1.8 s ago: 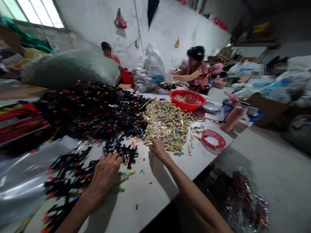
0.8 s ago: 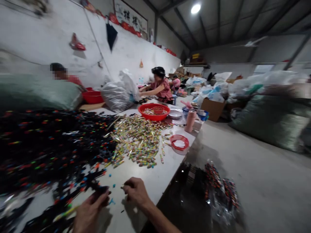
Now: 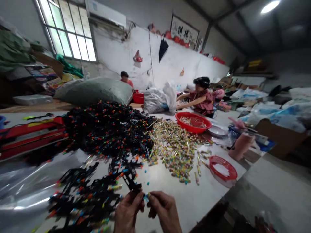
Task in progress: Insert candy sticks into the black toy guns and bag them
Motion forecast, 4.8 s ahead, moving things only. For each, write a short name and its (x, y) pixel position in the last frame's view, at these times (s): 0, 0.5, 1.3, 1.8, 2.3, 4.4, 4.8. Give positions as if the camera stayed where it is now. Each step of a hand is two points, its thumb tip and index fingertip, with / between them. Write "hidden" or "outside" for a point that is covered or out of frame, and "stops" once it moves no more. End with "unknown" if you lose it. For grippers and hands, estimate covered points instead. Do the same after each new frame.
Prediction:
black toy gun: (131, 182) (130, 183) (127, 186) (114, 193) hidden hidden hidden
colorful candy stick: (148, 197) (145, 199) (140, 201) (131, 199) hidden hidden hidden

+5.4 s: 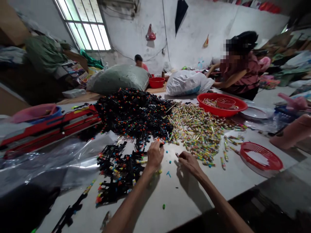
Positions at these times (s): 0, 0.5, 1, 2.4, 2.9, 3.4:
black toy gun: (159, 144) (153, 169) (150, 169) hidden hidden (158, 186)
colorful candy stick: (178, 156) (166, 185) (164, 187) (169, 187) (175, 186) (176, 190)
left hand: (163, 148)/(162, 147) (154, 152)/(152, 158) (149, 153)/(148, 159) unknown
right hand: (180, 158)/(180, 160) (167, 187)/(162, 184) (166, 194)/(160, 184) (168, 193)/(165, 182) (177, 190)/(170, 186) (169, 193)/(164, 188)

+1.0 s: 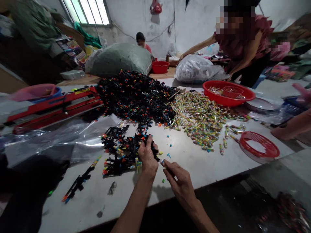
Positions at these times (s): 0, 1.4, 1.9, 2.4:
black toy gun: (153, 150) hidden hidden (159, 164)
colorful candy stick: (165, 165) (169, 165) (175, 164) (176, 168)
right hand: (166, 171)/(161, 162) (168, 170)/(166, 161) (178, 167)/(171, 164) (170, 169)/(165, 166)

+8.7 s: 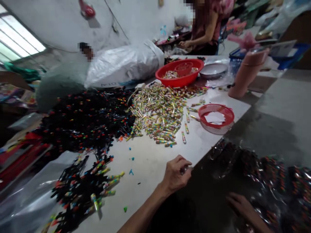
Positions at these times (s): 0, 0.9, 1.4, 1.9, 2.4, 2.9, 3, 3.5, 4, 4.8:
black toy gun: hidden (113, 146) (95, 193) (99, 193) (95, 193) hidden hidden hidden hidden hidden
colorful candy stick: hidden hidden (121, 183) (115, 193) (106, 212) hidden hidden hidden hidden hidden
black toy gun: hidden hidden hidden hidden hidden hidden (96, 149) (112, 177) (116, 198) hidden
colorful candy stick: hidden hidden hidden hidden hidden (154, 141) (152, 145) (123, 169) (112, 200) hidden
left hand: (189, 170)/(192, 166) (114, 151)/(119, 148) (96, 193)/(102, 182) (106, 197)/(106, 185) (101, 198)/(102, 188) (84, 153)/(86, 154) (96, 143)/(95, 145) (113, 176)/(118, 165) (122, 199)/(124, 199) (101, 148)/(101, 148)

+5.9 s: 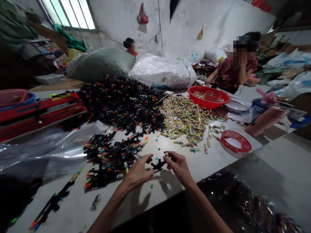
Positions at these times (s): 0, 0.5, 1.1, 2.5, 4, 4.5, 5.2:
black toy gun: (158, 166) (154, 173) (158, 181) hidden hidden hidden hidden
colorful candy stick: (167, 155) (165, 165) (164, 174) hidden hidden hidden hidden
black toy gun: hidden hidden hidden (143, 131) (156, 174) (149, 146) hidden
colorful candy stick: hidden hidden hidden (170, 144) (164, 172) (163, 147) hidden
left hand: (154, 170)/(157, 159) (158, 173)/(156, 180) (160, 181)/(157, 187) (148, 131)/(146, 128) (158, 174)/(159, 176) (154, 149)/(157, 146) (160, 129)/(159, 126)
right hand: (163, 156)/(162, 154) (165, 167)/(165, 162) (164, 178)/(160, 173) (174, 146)/(173, 147) (166, 168)/(167, 169) (188, 149)/(186, 149) (177, 148)/(177, 152)

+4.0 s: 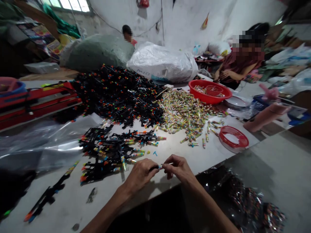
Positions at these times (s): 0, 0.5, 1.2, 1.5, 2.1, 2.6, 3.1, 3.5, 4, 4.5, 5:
black toy gun: (154, 168) (147, 140) hidden hidden hidden hidden hidden hidden hidden hidden hidden
colorful candy stick: (162, 166) (161, 141) hidden hidden hidden hidden hidden hidden hidden hidden hidden
black toy gun: hidden hidden (156, 124) (155, 125) (160, 153) (161, 163) (157, 173) hidden hidden hidden hidden
colorful candy stick: hidden hidden hidden (178, 141) (173, 147) (169, 159) (166, 175) hidden hidden hidden hidden
black toy gun: hidden hidden hidden hidden (167, 139) (167, 139) (167, 139) (167, 139) (169, 146) (159, 166) (157, 177)
colorful candy stick: hidden hidden hidden hidden hidden hidden hidden (176, 133) (180, 139) (174, 154) (172, 166)
left hand: (155, 168)/(156, 170) (152, 144)/(155, 141) (159, 124)/(157, 120) (156, 128)/(158, 121) (162, 157)/(166, 154) (166, 164)/(166, 166) (163, 177)/(163, 182) (154, 144)/(158, 141) (171, 149)/(172, 147) (166, 157)/(166, 163) (164, 168)/(167, 175)
right hand: (164, 162)/(165, 163) (186, 143)/(184, 143) (176, 143)/(175, 146) (177, 142)/(176, 142) (174, 146)/(171, 148) (171, 160)/(167, 158) (165, 179)/(164, 182) (177, 133)/(177, 133) (181, 139)/(177, 138) (178, 154)/(172, 152) (175, 164)/(169, 166)

